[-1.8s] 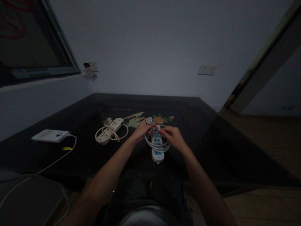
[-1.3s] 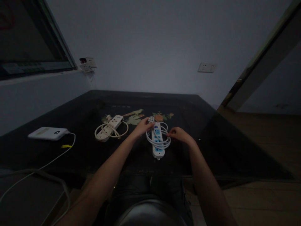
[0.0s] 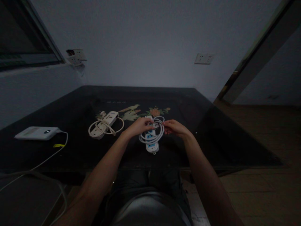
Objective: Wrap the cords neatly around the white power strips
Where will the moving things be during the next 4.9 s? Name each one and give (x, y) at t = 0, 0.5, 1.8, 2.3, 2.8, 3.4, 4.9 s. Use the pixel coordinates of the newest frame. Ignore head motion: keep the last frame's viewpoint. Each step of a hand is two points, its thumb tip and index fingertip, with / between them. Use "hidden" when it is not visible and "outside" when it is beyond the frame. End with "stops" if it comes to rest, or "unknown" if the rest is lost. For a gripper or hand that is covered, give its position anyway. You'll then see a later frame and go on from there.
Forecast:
left hand: (155, 128)/(155, 125) (154, 129)/(154, 129) (157, 129)/(158, 126) (157, 128)/(156, 128) (157, 123)/(158, 125) (153, 117)/(157, 121) (152, 122)/(152, 118)
right hand: (160, 123)/(162, 128) (161, 124)/(159, 123) (160, 129)/(160, 122) (158, 125)/(160, 120) (163, 123)/(161, 118) (161, 127)/(160, 119) (200, 108)/(197, 112)

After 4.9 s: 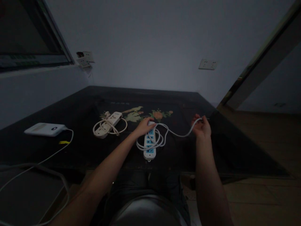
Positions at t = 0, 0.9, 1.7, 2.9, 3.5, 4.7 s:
white power strip with blue sockets and cord: (150, 141) (144, 143) stops
left hand: (154, 125)/(154, 121) (148, 128)/(149, 124) (168, 134)/(167, 135) (167, 128)/(168, 124) (154, 118)/(158, 115) (104, 101)/(107, 104)
right hand: (202, 113)/(200, 118) (202, 115)/(205, 113) (186, 127)/(186, 129) (171, 128)/(169, 124) (171, 129)/(173, 126) (176, 131)/(172, 131)

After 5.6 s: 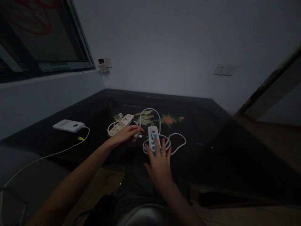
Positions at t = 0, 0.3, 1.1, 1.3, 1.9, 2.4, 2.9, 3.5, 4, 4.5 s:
white power strip with blue sockets and cord: (154, 140) (157, 140) (171, 139) (172, 139) (173, 138) (173, 138) (175, 142) stops
left hand: (141, 130)/(144, 132) (139, 128)/(143, 130) (105, 105)/(113, 103) (115, 110)/(122, 110) (137, 135)/(139, 124) (145, 139)/(142, 136) (156, 149)/(155, 142) (166, 148)/(164, 147) (163, 148)/(166, 140) (165, 151)/(165, 145)
right hand: (147, 162)/(147, 144) (159, 157)/(158, 140) (173, 150)/(175, 137) (174, 150)/(175, 137) (167, 159)/(163, 149) (169, 145)/(165, 144) (198, 151)/(195, 150) (187, 156)/(187, 151) (170, 160)/(167, 157) (172, 165)/(168, 159)

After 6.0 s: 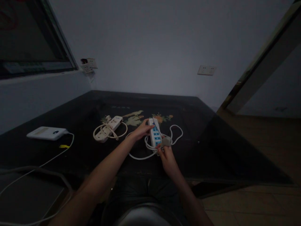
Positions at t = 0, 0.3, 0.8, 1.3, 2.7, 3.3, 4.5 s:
white power strip with blue sockets and cord: (156, 133) (152, 130) (152, 129) (154, 130) (142, 96) (138, 80) (116, 75)
left hand: (155, 126)/(152, 121) (148, 122)/(143, 119) (147, 122)/(142, 119) (150, 123)/(147, 121) (135, 84)/(143, 85) (132, 63)/(142, 65) (109, 60)/(119, 61)
right hand: (159, 148)/(156, 149) (172, 155)/(170, 154) (195, 147)/(191, 148) (184, 151)/(188, 160) (162, 154)/(162, 160) (166, 152)/(165, 155) (193, 99)/(192, 108)

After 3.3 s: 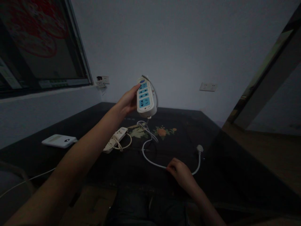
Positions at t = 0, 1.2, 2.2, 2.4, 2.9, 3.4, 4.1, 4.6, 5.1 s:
white power strip with blue sockets and cord: (145, 97) (128, 94) (144, 153) (142, 155) (140, 159) (141, 164) (141, 159) stops
left hand: (141, 85)/(149, 86) (123, 82)/(131, 83) unknown
right hand: (169, 168)/(168, 171) (195, 115)/(194, 124) (190, 119)/(187, 118) (185, 122)/(182, 121) (176, 130)/(172, 129) (162, 130)/(159, 129) (191, 146)/(194, 138) (193, 153)/(193, 144) (177, 143)/(172, 138)

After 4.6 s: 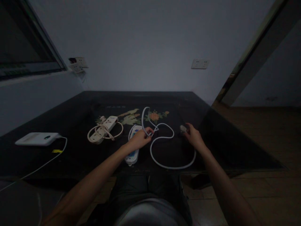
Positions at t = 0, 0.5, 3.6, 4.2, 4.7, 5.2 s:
white power strip with blue sockets and cord: (134, 146) (134, 147) (131, 146) (130, 148) (133, 141) (134, 139)
left hand: (150, 137)/(154, 134) (152, 136)/(155, 129) (145, 123)/(147, 120) (146, 131)/(151, 128) (150, 156)/(154, 157) (148, 162)/(153, 157)
right hand: (185, 132)/(185, 124) (169, 125)/(164, 120) (191, 139)/(184, 136) (157, 130)/(155, 135) (171, 96)/(170, 96) (158, 110)/(158, 105)

